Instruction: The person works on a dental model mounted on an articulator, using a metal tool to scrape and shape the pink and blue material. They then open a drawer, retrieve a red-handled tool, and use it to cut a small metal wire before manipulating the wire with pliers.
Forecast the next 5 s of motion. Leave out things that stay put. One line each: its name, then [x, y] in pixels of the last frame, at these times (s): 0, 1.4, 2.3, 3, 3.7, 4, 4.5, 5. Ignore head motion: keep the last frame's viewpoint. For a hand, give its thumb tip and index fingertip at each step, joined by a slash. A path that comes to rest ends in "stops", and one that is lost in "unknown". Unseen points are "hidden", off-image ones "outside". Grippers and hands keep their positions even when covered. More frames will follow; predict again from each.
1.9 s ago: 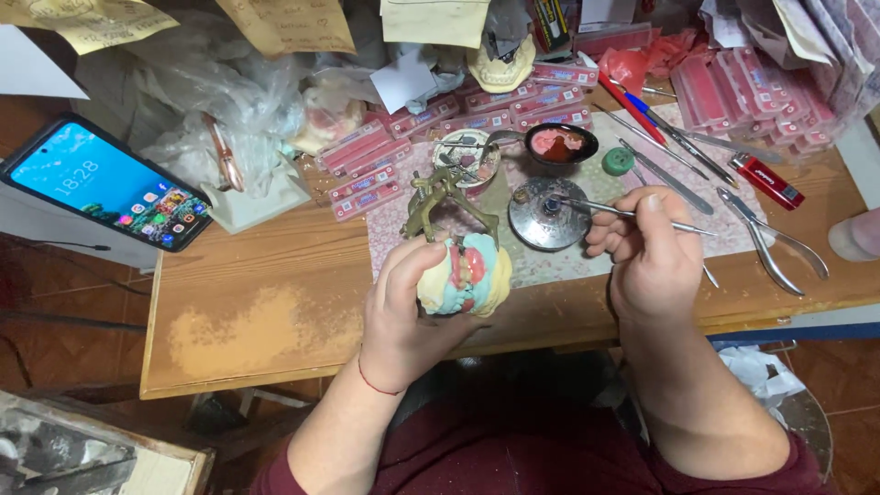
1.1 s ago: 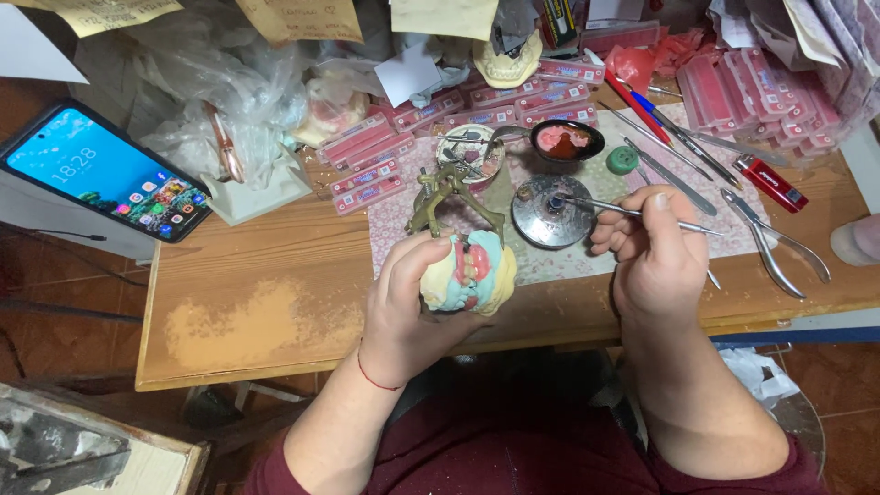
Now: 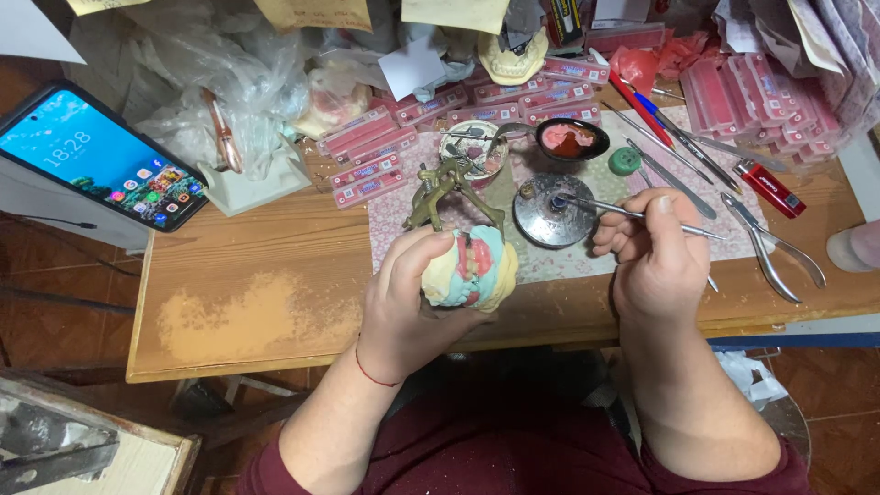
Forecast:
metal wax carving tool: [642, 216] [560, 290] [543, 299] [536, 314] [534, 305] [539, 309] [539, 331] [550, 319]
right hand: [667, 198]/[637, 206] [575, 293]/[547, 280] [543, 319]/[532, 286] [525, 342]/[521, 300] [521, 328]/[520, 288] [530, 334]/[525, 294] [528, 363]/[522, 317] [545, 323]/[539, 304]

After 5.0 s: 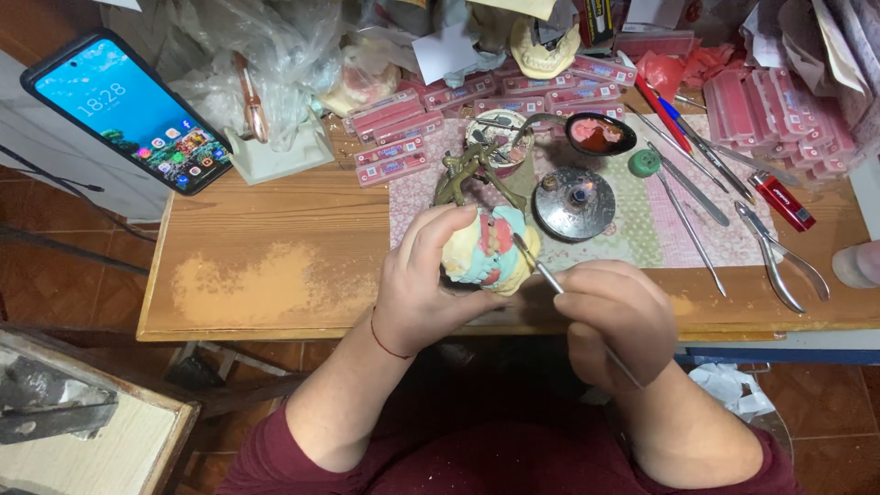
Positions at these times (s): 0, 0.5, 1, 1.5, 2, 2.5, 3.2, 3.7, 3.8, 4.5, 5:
dental models on brass articulator: [487, 235] [485, 233] [483, 233] [483, 232] [487, 230] [495, 249] [495, 249] [495, 245] [498, 247] [488, 242] [438, 270]
metal wax carving tool: [576, 309] [564, 323] [562, 322] [566, 315] [643, 210] [611, 207] [630, 211] [713, 152] [731, 137] [612, 214] [515, 257]
left hand: [506, 294]/[468, 211] [508, 296]/[466, 208] [508, 296]/[465, 207] [506, 296]/[462, 207] [503, 297]/[463, 207] [497, 309]/[472, 226] [499, 312]/[476, 226] [498, 312]/[476, 226] [502, 311]/[479, 226] [496, 304]/[462, 218] [438, 336]/[425, 228]
right hand: [571, 313]/[566, 294] [561, 311]/[556, 304] [560, 313]/[556, 307] [575, 314]/[568, 307] [675, 195]/[641, 201] [637, 183]/[605, 199] [644, 201]/[618, 207] [725, 148]/[681, 156] [743, 124]/[707, 135] [603, 256]/[611, 227] [443, 335]/[497, 276]

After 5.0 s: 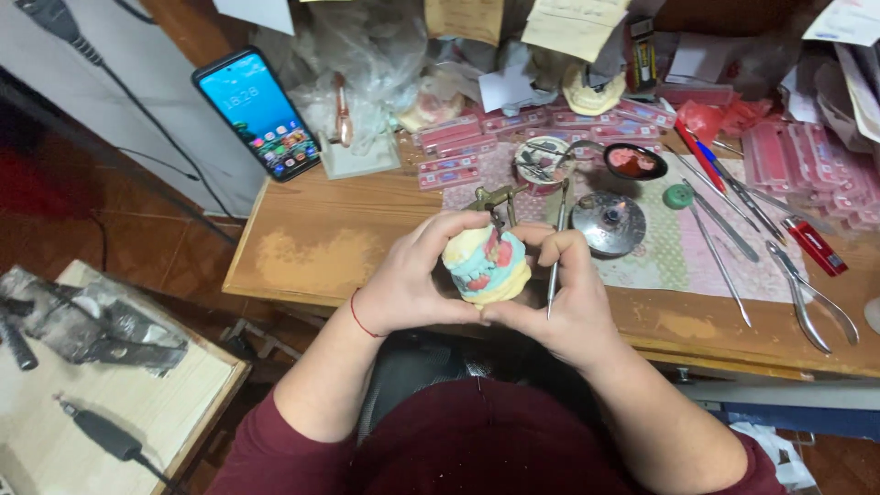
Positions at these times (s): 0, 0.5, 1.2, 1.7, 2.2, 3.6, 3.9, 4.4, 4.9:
dental models on brass articulator: [488, 256] [451, 282] [424, 269] [463, 255] [458, 248] [465, 255] stops
metal wax carving tool: [557, 250] [525, 269] [518, 287] [596, 231] [566, 212] [563, 206] [558, 205] [557, 208] [566, 246]
left hand: [482, 316]/[482, 218] [412, 294]/[453, 213] [403, 230]/[402, 176] [460, 235]/[464, 197] [473, 239]/[471, 199] [479, 239]/[477, 204] [478, 238]/[475, 203] [475, 237]/[474, 201] [468, 217]/[471, 187]
right hand: [487, 315]/[540, 265] [471, 327]/[516, 275] [461, 356]/[506, 303] [520, 256]/[578, 246] [487, 224]/[541, 229] [503, 223]/[548, 223] [497, 224]/[543, 224] [496, 222]/[533, 227] [525, 254]/[552, 259]

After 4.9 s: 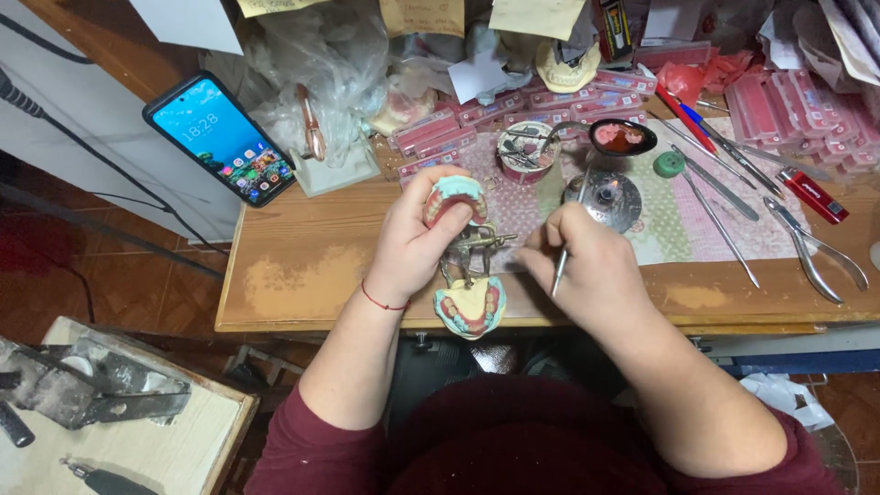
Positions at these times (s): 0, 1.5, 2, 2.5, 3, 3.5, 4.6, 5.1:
metal wax carving tool: [571, 228] [551, 188] [603, 193] [752, 268] [727, 273] [744, 296] [812, 270] [831, 237]
small artificial tooth: hidden hidden [528, 202] [668, 269] [650, 278] [634, 287] [731, 254] [718, 246]
left hand: [465, 210]/[464, 177] [479, 197]/[467, 172] [480, 199]/[475, 178] [519, 245]/[530, 244] [524, 261]/[529, 255] [616, 299]/[613, 280] [625, 214]/[611, 211] [632, 129]/[630, 122]
right hand: [528, 241]/[557, 244] [501, 188]/[529, 213] [543, 197]/[584, 208] [670, 265]/[724, 283] [654, 274]/[704, 288] [642, 287]/[699, 314] [716, 254]/[773, 265] [767, 230]/[807, 240]

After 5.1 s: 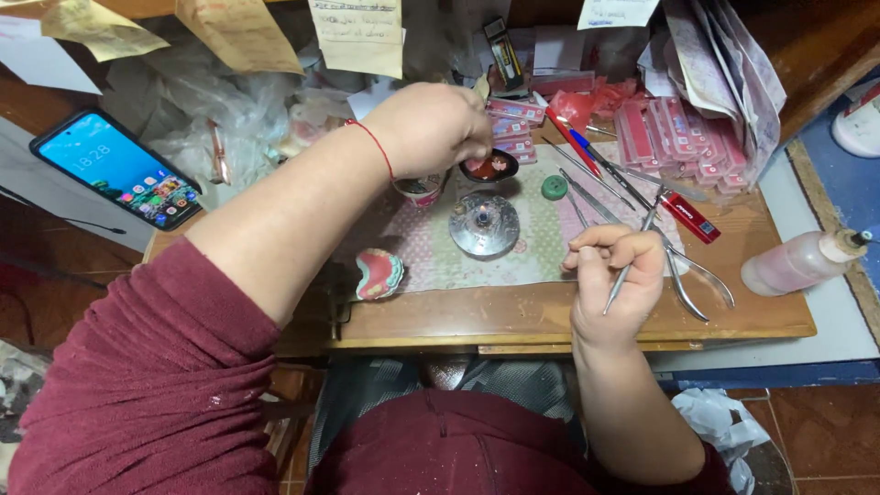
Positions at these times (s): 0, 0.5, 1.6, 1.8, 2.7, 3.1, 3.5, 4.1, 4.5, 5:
dental models on brass articulator: [351, 286] [351, 286] [351, 286] [351, 286] [327, 276] [329, 280] [327, 279] [324, 279] stops
metal wax carving tool: [634, 252] [589, 262] [551, 245] [557, 244] [509, 283] [462, 321] [453, 318] [445, 323] [444, 325] [441, 330]
small artificial tooth: [520, 258] [508, 252] hidden hidden [226, 239] stops
left hand: [479, 154]/[479, 147] [492, 255]/[486, 237] [250, 239]/[250, 228] [235, 239]/[229, 221] [390, 296]/[375, 262] stops
right hand: [589, 246]/[617, 255] [510, 253]/[553, 269] [556, 230]/[535, 227] [562, 230]/[542, 226] [484, 263]/[486, 251] [420, 294]/[439, 299] [407, 293]/[424, 301] [400, 290]/[417, 298] stops

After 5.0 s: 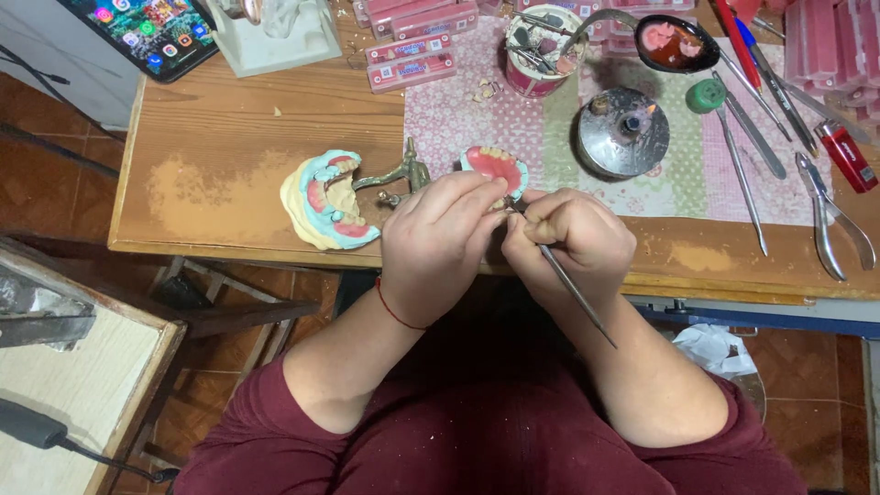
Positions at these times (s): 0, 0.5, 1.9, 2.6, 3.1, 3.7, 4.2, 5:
dental models on brass articulator: [399, 184] [403, 187] [481, 217] [481, 217] [481, 217] [394, 172] [395, 180] [432, 177]
metal wax carving tool: [565, 278] [554, 270] [790, 138] [772, 129] [763, 179] [688, 185] stops
translucent plastic torch bottle: outside outside outside outside outside outside outside [587, 209]
left hand: [498, 214]/[499, 183] [495, 213]/[500, 178] [673, 47]/[670, 41] [682, 3]/outside [363, 150]/[326, 52] [344, 221]/[287, 100] [371, 252]/[290, 145] [396, 279]/[278, 149]
right hand: [505, 214]/[537, 236] [504, 212]/[536, 232] [812, 113]/[818, 95] [758, 113]/[763, 91] [775, 234]/[816, 121] [826, 223]/[847, 230] outside [565, 252]/[649, 184]

